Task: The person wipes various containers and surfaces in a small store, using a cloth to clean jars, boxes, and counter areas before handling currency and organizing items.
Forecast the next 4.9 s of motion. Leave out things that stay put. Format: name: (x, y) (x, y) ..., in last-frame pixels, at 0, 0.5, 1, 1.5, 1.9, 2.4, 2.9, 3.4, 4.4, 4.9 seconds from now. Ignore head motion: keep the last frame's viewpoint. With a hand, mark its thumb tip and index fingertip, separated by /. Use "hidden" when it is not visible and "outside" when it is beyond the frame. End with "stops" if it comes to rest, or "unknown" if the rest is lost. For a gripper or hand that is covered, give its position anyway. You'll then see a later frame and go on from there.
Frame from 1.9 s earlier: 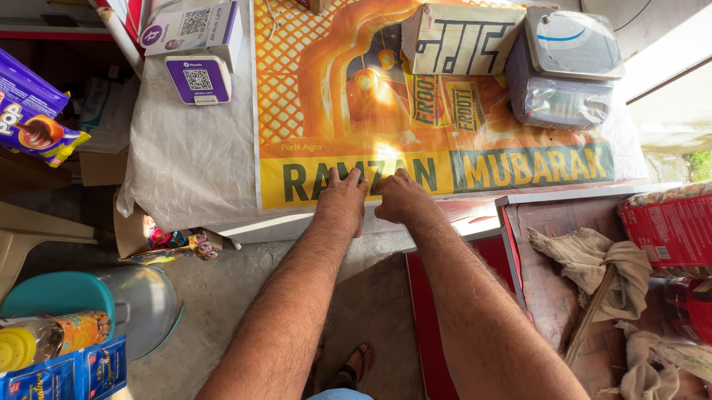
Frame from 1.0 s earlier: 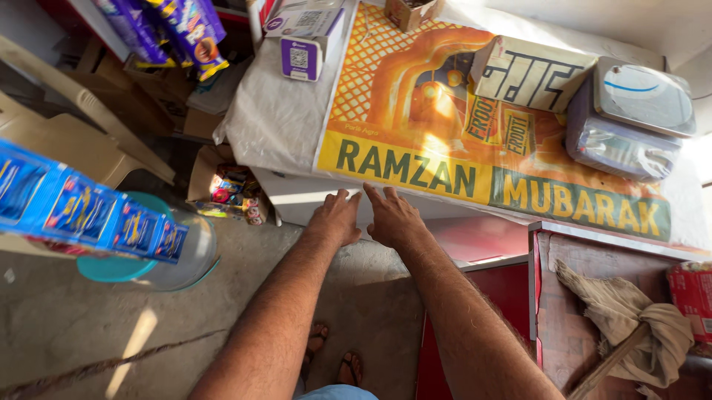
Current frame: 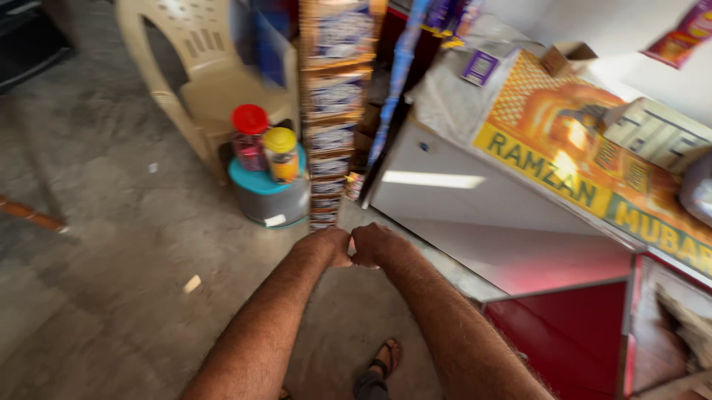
left hand: (347, 258)/(357, 240) (218, 255)/(223, 239) (189, 205)/(194, 179) (190, 143)/(193, 125) (172, 111)/(179, 93) (156, 98)/(161, 82) (193, 47)/(199, 37) (233, 29)/(241, 18) (239, 34)/(247, 31) (261, 60)/(268, 60)
right hand: (360, 262)/(360, 244) (222, 256)/(223, 219) (201, 209)/(200, 170) (202, 142)/(208, 122) (181, 115)/(190, 95) (154, 99)/(167, 65) (200, 51)/(211, 25) (234, 33)/(248, 6) (230, 40)/(253, 20) (254, 65)/(277, 48)

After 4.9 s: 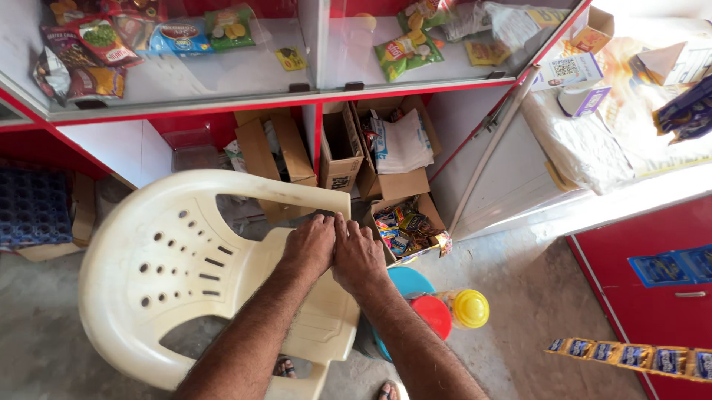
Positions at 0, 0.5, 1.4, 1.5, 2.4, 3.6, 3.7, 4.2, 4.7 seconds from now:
yellow snack packet strip: (487, 51) (487, 51) (487, 51) (487, 51) (487, 51) (487, 51) (487, 51) (487, 51) (505, 68)
sliding glass cabinet door: (439, 33) (439, 33) (439, 33) (439, 33) (439, 33) (439, 33) (464, 37) (422, 40) (411, 34)
left hand: (330, 238)/(328, 227) (380, 256)/(376, 245) (429, 260)/(423, 246) (431, 261)/(426, 245) (480, 199)/(483, 175) (484, 128)/(489, 104) (484, 130)/(487, 106) (485, 115)/(487, 103) (502, 112)/(494, 84)
right hand: (339, 257)/(342, 214) (394, 266)/(392, 218) (442, 275)/(448, 229) (445, 275)/(452, 229) (483, 212)/(499, 169) (488, 120)/(492, 100) (488, 121)/(492, 98) (491, 97)/(499, 75) (492, 92)/(503, 74)

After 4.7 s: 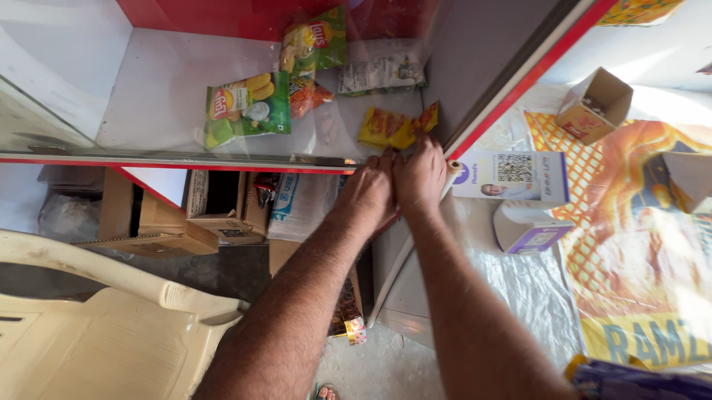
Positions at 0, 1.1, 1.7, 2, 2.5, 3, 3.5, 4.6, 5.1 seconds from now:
yellow snack packet strip: (398, 127) outside outside outside hidden hidden hidden hidden hidden
left hand: (401, 191)/(391, 146) (249, 336)/(224, 225) outside outside outside outside outside outside outside
right hand: (402, 154)/(422, 129) (278, 316)/(287, 282) outside outside outside outside outside outside outside

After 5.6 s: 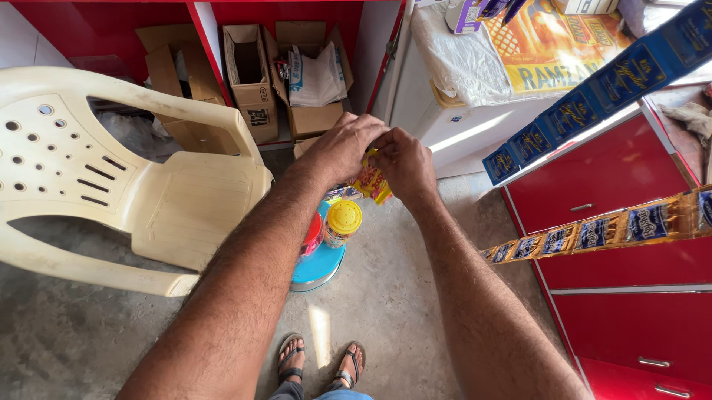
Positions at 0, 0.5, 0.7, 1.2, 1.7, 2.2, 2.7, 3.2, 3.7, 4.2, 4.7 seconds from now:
yellow snack packet strip: (372, 178) (372, 182) (369, 180) (355, 185) (357, 170) (365, 172) (380, 182) (382, 179) (389, 174) (385, 168) (381, 160)
left hand: (364, 167)/(389, 130) (361, 161)/(361, 151) (360, 167)/(363, 156) (362, 166)/(363, 161) (360, 141)/(355, 142) (362, 177)/(350, 157) (373, 182)/(377, 160) (367, 172)/(370, 162) (380, 160)/(383, 155) (377, 184)/(371, 159) (387, 159)/(382, 157)
right hand: (374, 158)/(380, 147) (371, 168)/(374, 161) (372, 163)/(371, 154) (358, 162)/(366, 162) (363, 163)/(367, 152) (372, 170)/(375, 164) (382, 169)/(383, 165) (384, 173)/(389, 167) (390, 158)/(391, 152) (382, 179)/(393, 166) (397, 158)/(394, 156)

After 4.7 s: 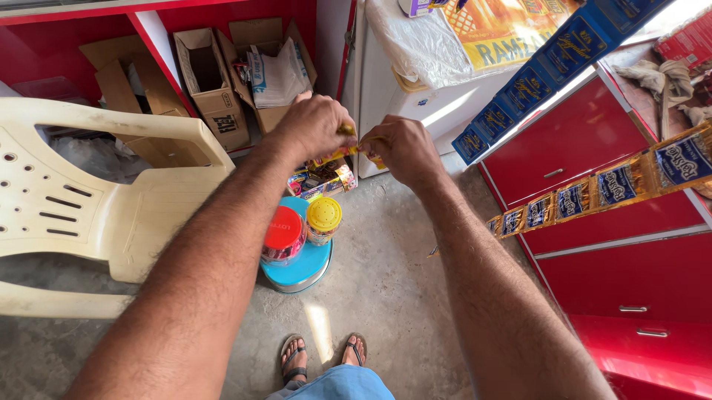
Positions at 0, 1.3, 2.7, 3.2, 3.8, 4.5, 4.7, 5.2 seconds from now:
yellow snack packet strip: (352, 148) (474, 226) (665, 223) (709, 249) outside outside (670, 220) (581, 237)
left hand: (358, 146)/(353, 145) (446, 217)/(447, 200) (654, 224)/(685, 189) (695, 261)/(684, 211) outside/(696, 256) (701, 238)/(682, 208) (644, 201)/(636, 194) (558, 211)/(554, 207)
right hand: (367, 145)/(364, 143) (459, 213)/(454, 208) (664, 214)/(656, 217) outside/(706, 247) outside (695, 226)/(685, 217) (660, 217)/(652, 207) (576, 214)/(570, 215)

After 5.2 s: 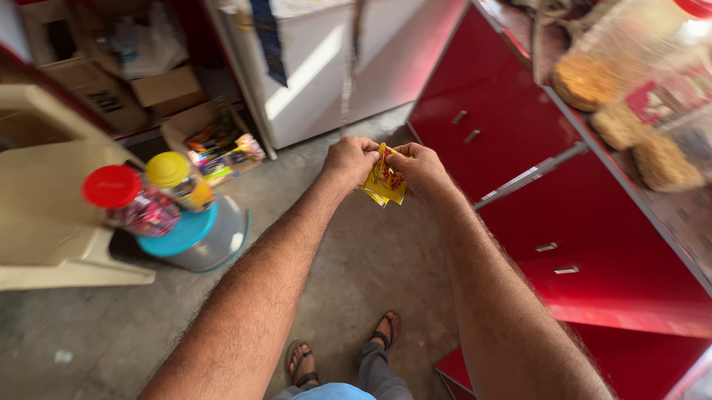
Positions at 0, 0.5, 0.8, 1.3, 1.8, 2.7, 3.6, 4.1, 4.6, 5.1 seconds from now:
yellow snack packet strip: (385, 177) (233, 197) (187, 149) (89, 52) outside outside outside outside outside hidden
left hand: (378, 155)/(378, 152) (229, 164)/(222, 159) (171, 123)/(172, 127) (69, 25)/(63, 36) outside outside outside (175, 11)/(181, 7) (213, 41)/(229, 56) (244, 143)/(235, 157)
right hand: (386, 154)/(388, 158) (233, 165)/(239, 156) (184, 107)/(193, 108) (85, 22)/(115, 36) outside outside outside (174, 15)/(182, 15) (205, 31)/(210, 53) (241, 138)/(251, 147)

